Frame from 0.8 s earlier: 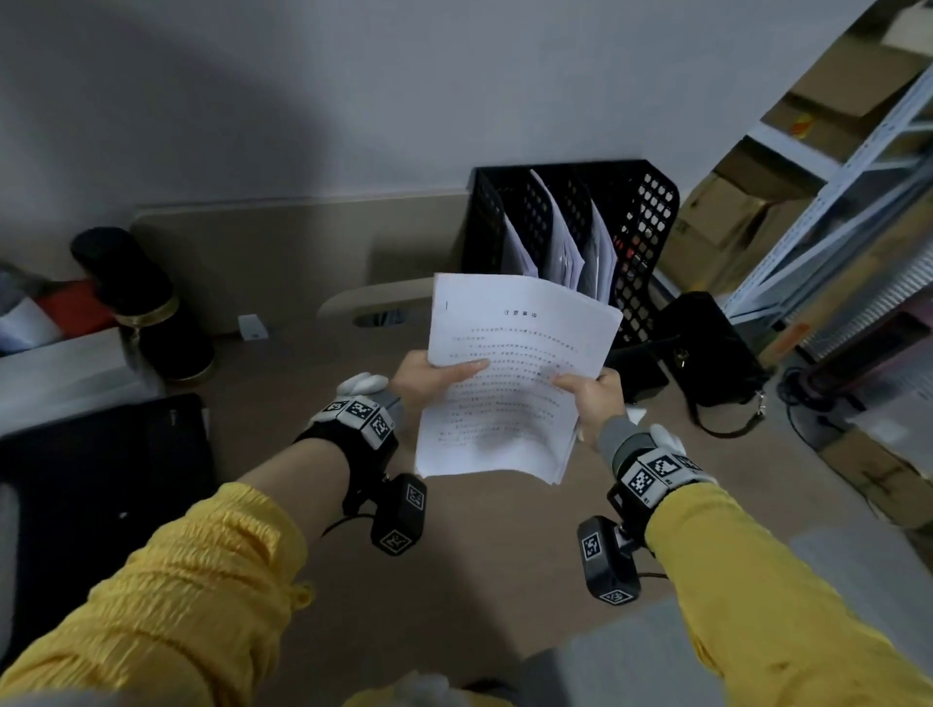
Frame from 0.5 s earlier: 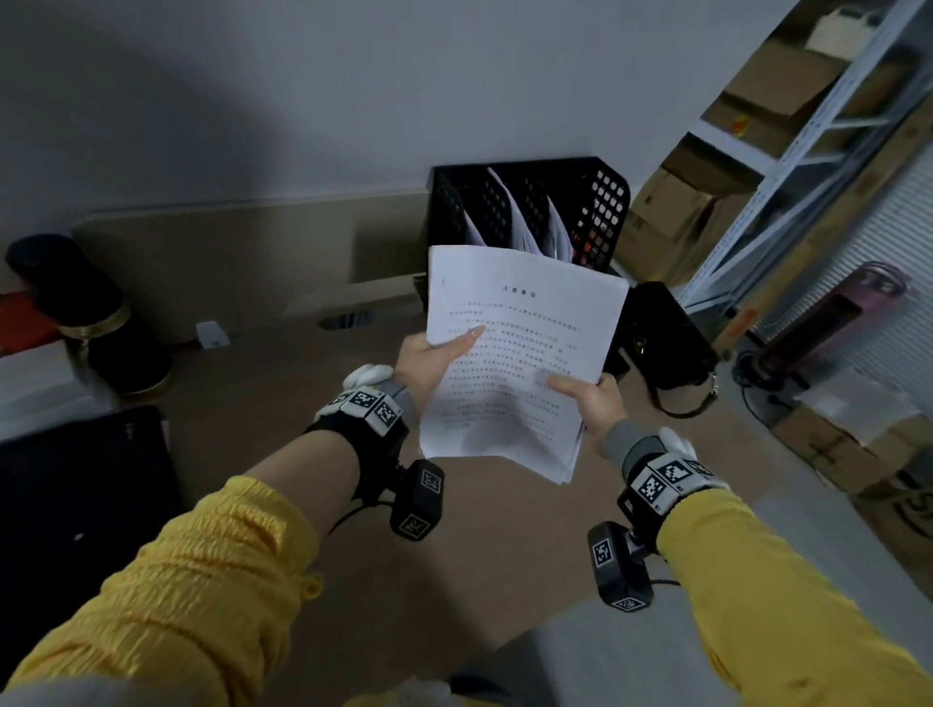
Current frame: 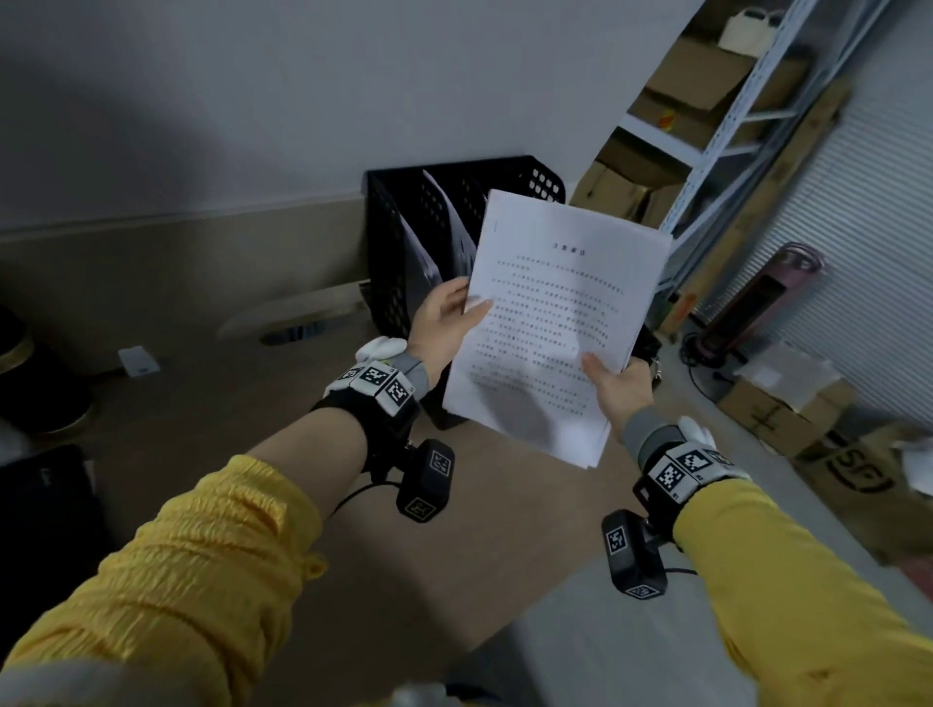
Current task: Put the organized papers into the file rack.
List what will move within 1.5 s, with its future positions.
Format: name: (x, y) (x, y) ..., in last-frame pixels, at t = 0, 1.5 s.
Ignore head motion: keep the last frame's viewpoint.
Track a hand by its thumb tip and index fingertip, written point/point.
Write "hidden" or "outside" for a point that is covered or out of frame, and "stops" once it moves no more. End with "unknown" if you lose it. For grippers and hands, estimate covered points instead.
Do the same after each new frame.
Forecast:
stack of printed white papers: (555, 324) (545, 244)
left hand: (487, 303)/(471, 285) (461, 295)/(467, 286)
right hand: (585, 354)/(583, 352) (549, 290)/(546, 295)

